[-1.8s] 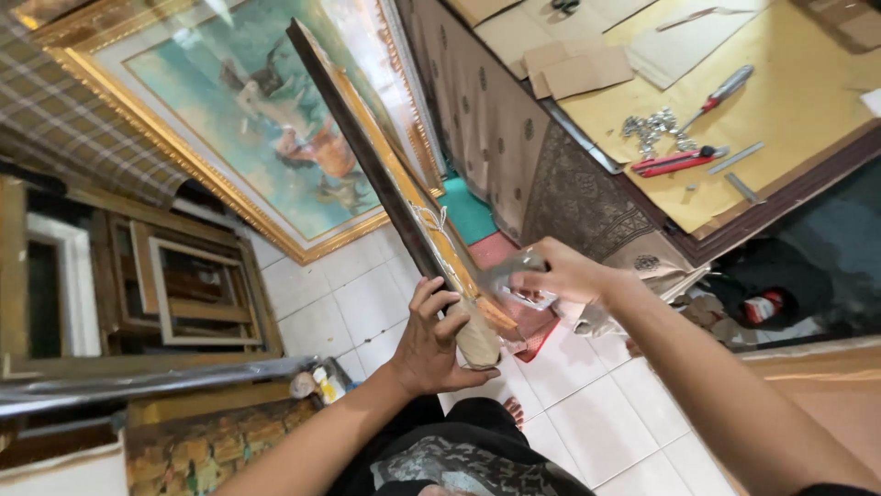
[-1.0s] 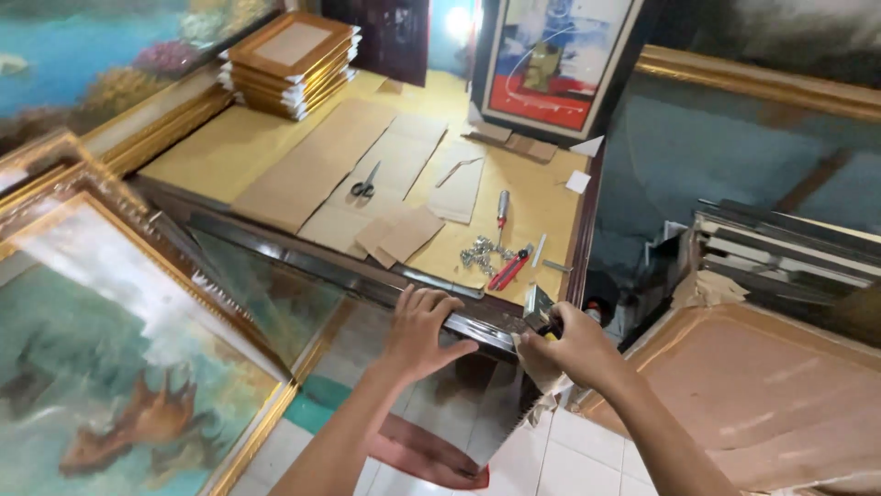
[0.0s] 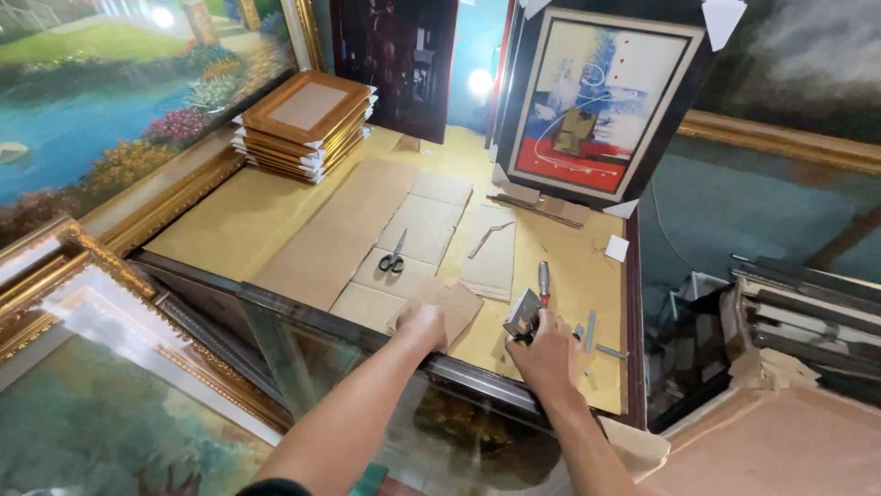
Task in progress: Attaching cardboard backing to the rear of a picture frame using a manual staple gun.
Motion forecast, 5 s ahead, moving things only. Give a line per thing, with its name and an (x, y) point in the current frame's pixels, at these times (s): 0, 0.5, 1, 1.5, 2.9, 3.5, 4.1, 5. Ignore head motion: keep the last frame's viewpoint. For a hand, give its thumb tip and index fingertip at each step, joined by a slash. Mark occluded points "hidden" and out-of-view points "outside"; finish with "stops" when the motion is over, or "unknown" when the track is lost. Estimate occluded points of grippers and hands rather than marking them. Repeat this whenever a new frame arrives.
large dark glass-fronted picture frame: (434, 420) (434, 420) (434, 420) (434, 420) (439, 416) (442, 423) (444, 424) (363, 415)
metal staple gun: (524, 316) (507, 304) (333, 243) (295, 243) (273, 258) (263, 263) (246, 263) (216, 316)
small brown cardboard piece: (456, 309) (454, 297) (250, 243) (246, 286) (245, 282) (253, 288) (249, 289) (203, 351)
left hand: (442, 339)/(440, 329) (434, 332)/(427, 296) (219, 257)/(232, 237) (211, 290)/(227, 276) (219, 298)/(226, 264) (240, 304)/(245, 276) (244, 302)/(255, 273) (184, 358)/(192, 334)
right hand: (511, 343)/(534, 325) (489, 330)/(518, 312) (310, 261)/(343, 250) (262, 257)/(306, 250) (238, 275)/(285, 271) (218, 284)/(276, 272) (206, 292)/(264, 271) (206, 341)/(220, 334)

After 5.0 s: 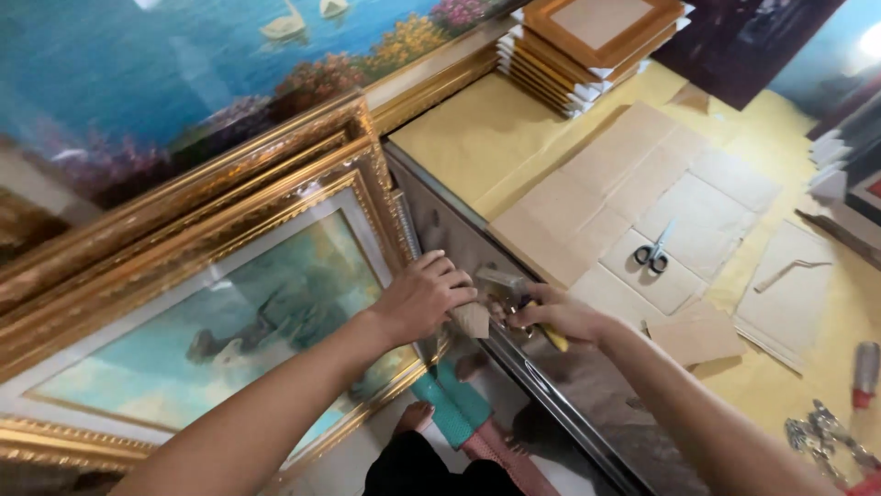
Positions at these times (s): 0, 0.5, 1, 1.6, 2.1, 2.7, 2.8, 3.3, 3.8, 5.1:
large dark glass-fronted picture frame: (557, 420) (491, 434) (481, 440) (490, 438) (479, 435) (529, 409) (533, 402) (539, 410) (563, 462) outside
metal staple gun: (512, 299) (474, 343) (466, 343) (471, 327) (456, 328) (570, 234) (578, 219) (581, 240) stops
small brown cardboard piece: (471, 318) (425, 355) (420, 359) (426, 353) (421, 358) (456, 325) (461, 317) (455, 303) (429, 274) (427, 286)
left hand: (449, 316)/(468, 297) (414, 346)/(429, 330) (410, 349)/(423, 333) (419, 350)/(429, 316) (409, 353)/(421, 321) (436, 319)/(455, 305) (442, 312)/(458, 296) (437, 310)/(467, 281) (438, 293)/(438, 272) (446, 279)/(457, 277)
right hand: (499, 326)/(503, 316) (479, 319)/(479, 326) (466, 319)/(468, 330) (478, 324)/(477, 330) (447, 326)/(454, 337) (552, 227)/(555, 235) (561, 223)/(574, 226) (472, 222)/(485, 231) (429, 252)/(453, 265) (407, 272)/(421, 272)

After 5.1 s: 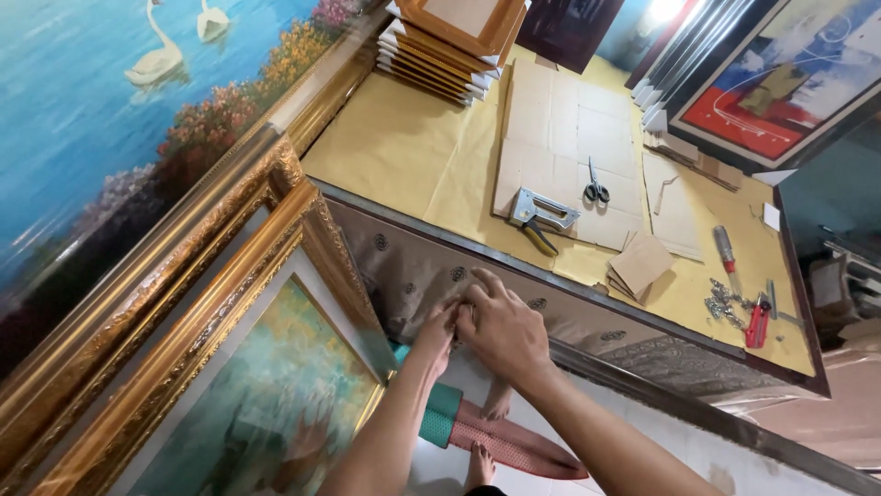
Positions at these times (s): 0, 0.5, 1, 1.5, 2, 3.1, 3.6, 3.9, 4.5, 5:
large dark glass-fronted picture frame: (619, 441) (634, 457) (585, 437) (591, 427) (560, 434) (564, 432) (556, 432) (557, 427) (604, 392) (664, 406)
metal staple gun: (542, 216) (542, 216) (542, 216) (542, 215) (517, 293) (496, 330) (483, 366) (485, 352) (519, 200) (528, 210)
small brown cardboard piece: (460, 314) (464, 323) (497, 355) (499, 384) (467, 402) (471, 412) (467, 417) (466, 406) (506, 344) (525, 295)
left hand: (462, 297)/(464, 291) (447, 336)/(466, 316) (449, 332)/(467, 327) (460, 360)/(491, 362) (427, 374)/(452, 368) (429, 381)/(454, 382) (428, 389)/(420, 371) (425, 378)/(421, 360) (468, 306)/(493, 320) (514, 264)/(494, 255)
right hand: (461, 311)/(466, 304) (485, 288)/(481, 298) (479, 317)/(463, 319) (544, 249)/(556, 208) (543, 279)/(526, 285) (515, 316)/(495, 329) (472, 350)/(471, 368) (470, 335)/(474, 351) (512, 227)/(524, 201) (635, 332)/(631, 324)

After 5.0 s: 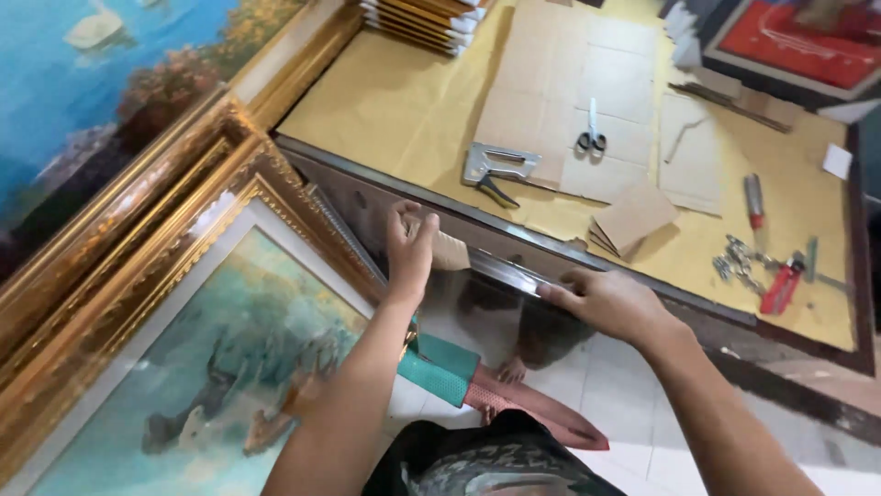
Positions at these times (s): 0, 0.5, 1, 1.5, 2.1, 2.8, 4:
large dark glass-fronted picture frame: (578, 372) (585, 384) (592, 412) (631, 408) (695, 371) outside outside
small brown cardboard piece: (449, 251) (449, 250) (442, 270) (450, 265) (474, 231) outside outside
left hand: (433, 218)/(417, 209) (438, 216)/(435, 220) (430, 236)/(429, 246) (442, 230)/(439, 237) (457, 206)/(460, 216) outside/(849, 348) outside
right hand: (540, 289)/(558, 283) (553, 277)/(565, 285) (689, 357)/(690, 355) outside outside outside outside

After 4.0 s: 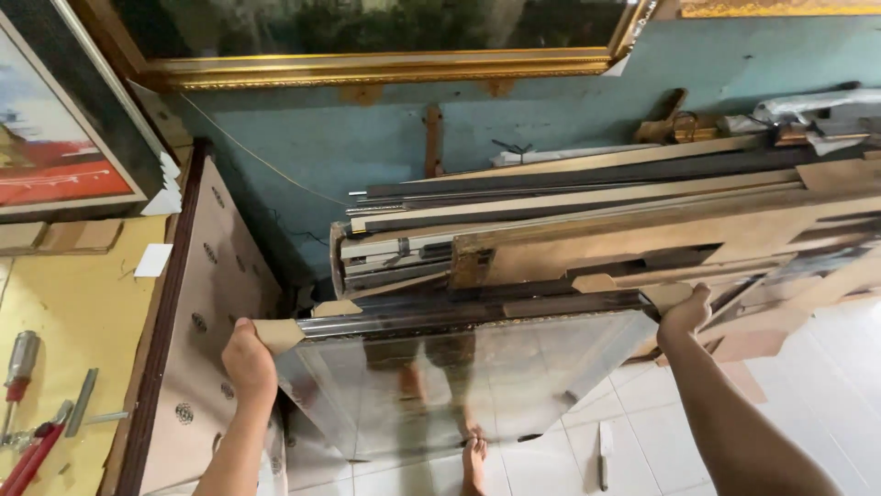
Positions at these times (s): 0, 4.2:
left hand: (243, 322)/(264, 326) outside
right hand: (699, 281)/(687, 289) outside

